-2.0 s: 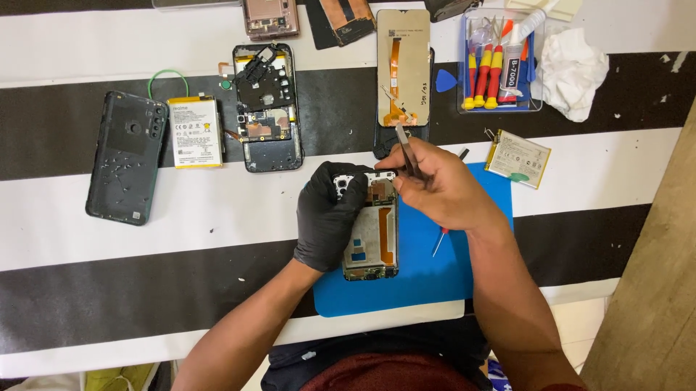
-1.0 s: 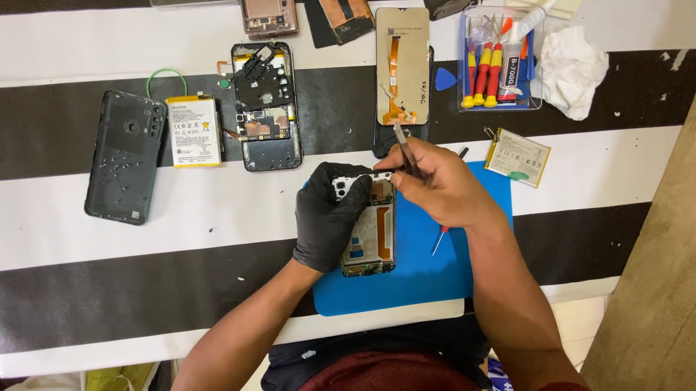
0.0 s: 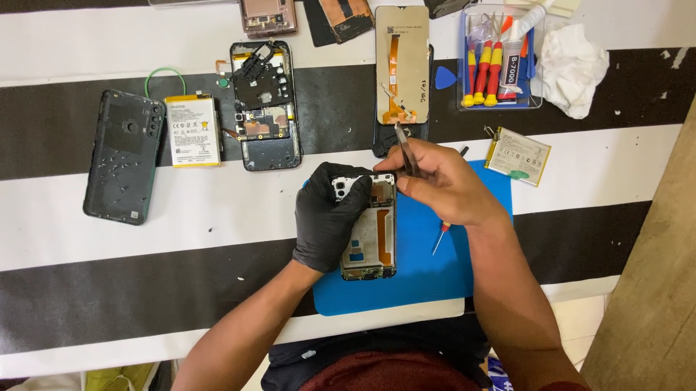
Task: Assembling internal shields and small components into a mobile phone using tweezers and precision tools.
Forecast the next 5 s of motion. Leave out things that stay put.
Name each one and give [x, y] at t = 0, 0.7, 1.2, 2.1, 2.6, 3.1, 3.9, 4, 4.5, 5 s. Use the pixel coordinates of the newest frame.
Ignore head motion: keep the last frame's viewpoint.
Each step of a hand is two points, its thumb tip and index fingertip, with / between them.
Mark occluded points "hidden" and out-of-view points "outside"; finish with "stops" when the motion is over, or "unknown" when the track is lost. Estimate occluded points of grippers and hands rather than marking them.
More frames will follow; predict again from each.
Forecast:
metal tweezers: [407, 151] [406, 150] [413, 150] [459, 152] [458, 152] [449, 167] [436, 148] [438, 151] [437, 139] [447, 137]
left hand: [370, 173]/[360, 170] [381, 164]/[367, 167] [373, 164]/[363, 174] [376, 171]/[367, 167] [373, 174]/[364, 173] [362, 174]/[350, 168] [351, 177]/[356, 170] [349, 180]/[354, 173] [353, 169]/[358, 166] [365, 162]/[358, 164]
right hand: [401, 181]/[379, 165] [404, 187]/[388, 173] [398, 175]/[387, 161] [431, 167]/[425, 159] [425, 169]/[423, 163] [408, 164]/[413, 165] [419, 144]/[410, 154] [418, 150]/[411, 162] [426, 131]/[413, 144] [429, 133]/[420, 139]

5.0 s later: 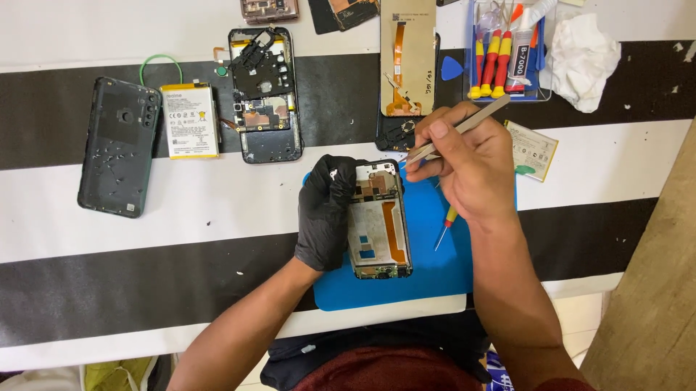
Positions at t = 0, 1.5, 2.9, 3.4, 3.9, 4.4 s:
open phone chassis with silver interior and orange flex cable: [375, 219] [374, 226] [373, 225] [373, 232] [371, 226] [364, 235]
metal tweezers: [455, 130] [457, 146] [452, 150] [468, 150] [473, 149] [456, 153]
left hand: [368, 155]/[361, 158] [343, 172]/[347, 162] [343, 164]/[353, 169] [355, 158]/[360, 166] [345, 175]/[348, 157] [344, 165]/[355, 155]
right hand: [436, 126]/[426, 132] [432, 151]/[422, 150] [423, 154]/[417, 162] [440, 152]/[427, 163] [456, 156]/[437, 149] [431, 158]/[420, 150]

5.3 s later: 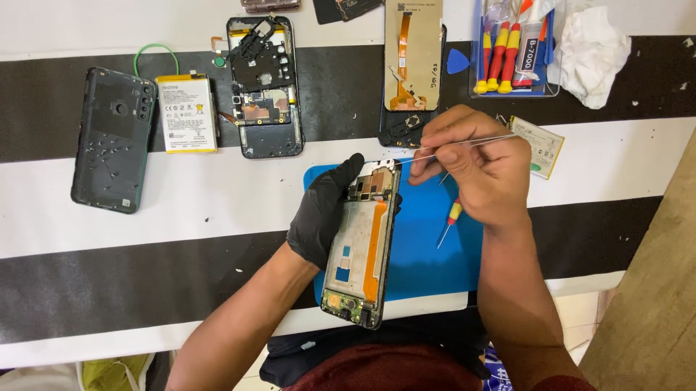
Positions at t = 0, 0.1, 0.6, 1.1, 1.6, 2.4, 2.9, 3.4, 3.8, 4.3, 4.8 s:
open phone chassis with silver interior and orange flex cable: [360, 237] [360, 238] [368, 238] [373, 234] [374, 236] [372, 223] [371, 219] [368, 218] stops
metal tweezers: [457, 148] [456, 148] [456, 145] [453, 151] [454, 157] [471, 154] [457, 145] [459, 147] [460, 153] [454, 162] [447, 161]
left hand: [359, 155]/[382, 182] [359, 154]/[388, 187] [330, 186]/[358, 158] [349, 157]/[360, 164] [354, 159]/[363, 168] [344, 148]/[352, 158] [369, 158]/[361, 158] [359, 164]/[352, 166] [355, 161]/[348, 165] [361, 157]/[349, 158] [358, 151]/[345, 154]
right hand: [438, 151]/[425, 141] [439, 151]/[425, 141] [448, 146]/[424, 143] [452, 144]/[426, 152] [454, 149]/[426, 159] [460, 154]/[437, 151] [441, 143]/[423, 143] [441, 141]/[426, 143] [430, 153]/[422, 146] [419, 161]/[414, 152] [412, 158]/[409, 149]

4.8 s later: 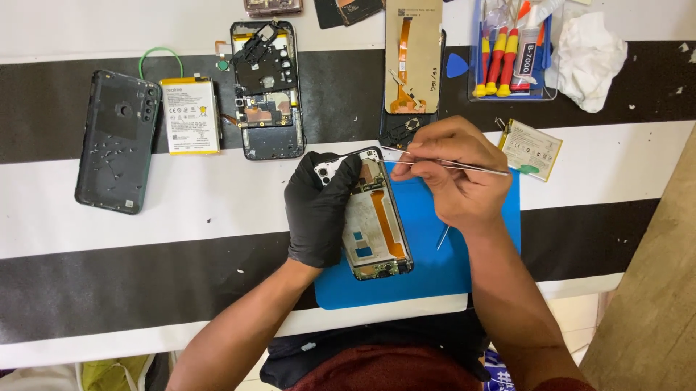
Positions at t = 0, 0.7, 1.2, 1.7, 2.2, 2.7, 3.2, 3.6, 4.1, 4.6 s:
open phone chassis with silver interior and orange flex cable: [367, 214] [360, 209] [359, 207] [358, 206] [357, 206] [357, 206] [357, 205] [355, 203] [359, 203] [361, 206]
metal tweezers: [446, 163] [419, 179] [417, 176] [408, 183] [405, 185] [402, 184] [403, 183] [391, 191] [440, 170] [460, 136]
left hand: [359, 153]/[346, 156] [348, 141]/[336, 148] [342, 146]/[331, 151] [341, 143]/[331, 150] [340, 146]/[329, 154] [340, 145]/[331, 151] [340, 146]/[331, 152] [341, 144]/[332, 152] [350, 142]/[340, 152] [358, 155]/[342, 159]
right hand: [411, 160]/[409, 151] [391, 160]/[390, 153] [389, 156]/[387, 152] [380, 160]/[382, 153] [378, 165]/[378, 156] [377, 163]/[378, 154] [378, 162]/[378, 157] [364, 165]/[366, 161] [412, 152]/[404, 154] [477, 136]/[428, 112]

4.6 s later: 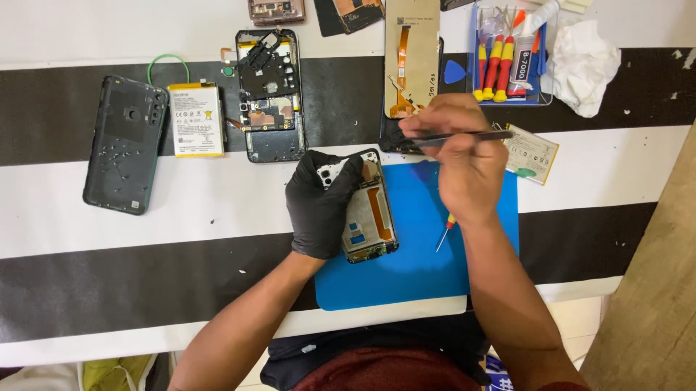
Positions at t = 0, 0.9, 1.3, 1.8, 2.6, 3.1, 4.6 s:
metal tweezers: [455, 137] [439, 152] [442, 147] [419, 159] [409, 161] [486, 132] [448, 152]
left hand: [357, 158]/[341, 161] [365, 157]/[350, 163] [365, 159]/[351, 165] [371, 170]/[353, 170] [363, 171]/[358, 163] stops
right hand: [470, 137]/[424, 114] [409, 156]/[412, 155] [418, 154]/[416, 153] [391, 160]/[386, 167] [391, 159]/[382, 169] [495, 114]/[467, 126] [413, 158]/[427, 153]

